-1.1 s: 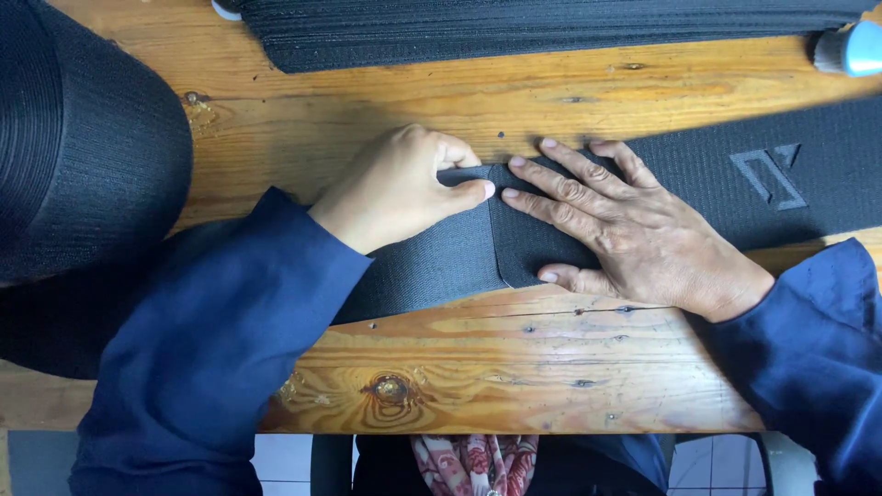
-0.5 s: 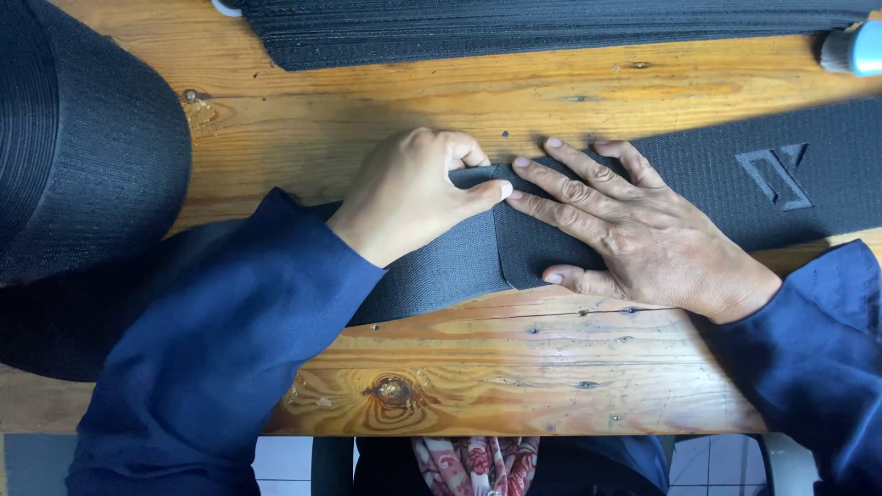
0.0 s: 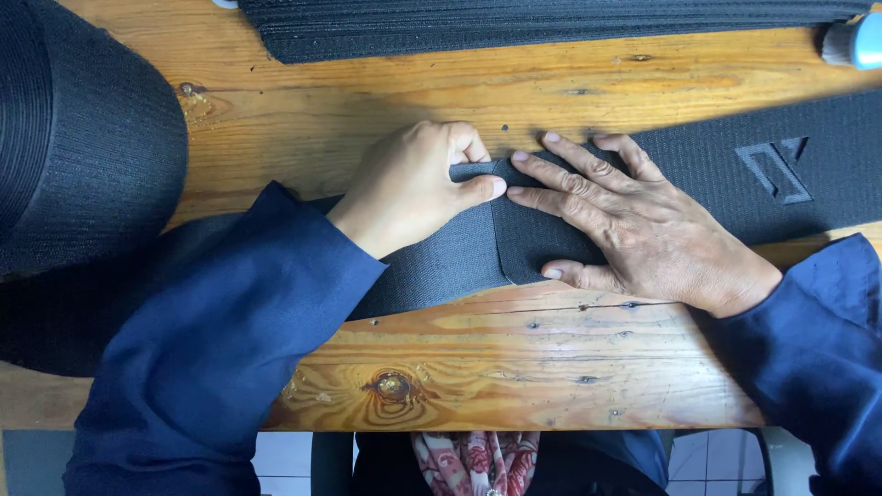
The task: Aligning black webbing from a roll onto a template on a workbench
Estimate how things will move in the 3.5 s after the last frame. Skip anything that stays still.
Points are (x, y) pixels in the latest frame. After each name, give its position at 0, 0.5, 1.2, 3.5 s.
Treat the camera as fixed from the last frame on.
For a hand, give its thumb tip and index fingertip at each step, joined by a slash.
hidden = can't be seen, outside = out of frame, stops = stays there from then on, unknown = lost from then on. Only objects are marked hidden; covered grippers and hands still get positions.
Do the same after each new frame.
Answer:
black webbing strip from the roll: (436, 262) (438, 261) (431, 256) (364, 235)
black template strip with logo: (773, 171) (773, 171) (773, 171) (734, 190)
left hand: (499, 185)/(477, 175) (501, 184)/(478, 173) (490, 187)/(471, 176) (427, 176)/(411, 167)
right hand: (547, 272)/(515, 191) (547, 273)/(514, 194) (615, 247)/(625, 141) unknown

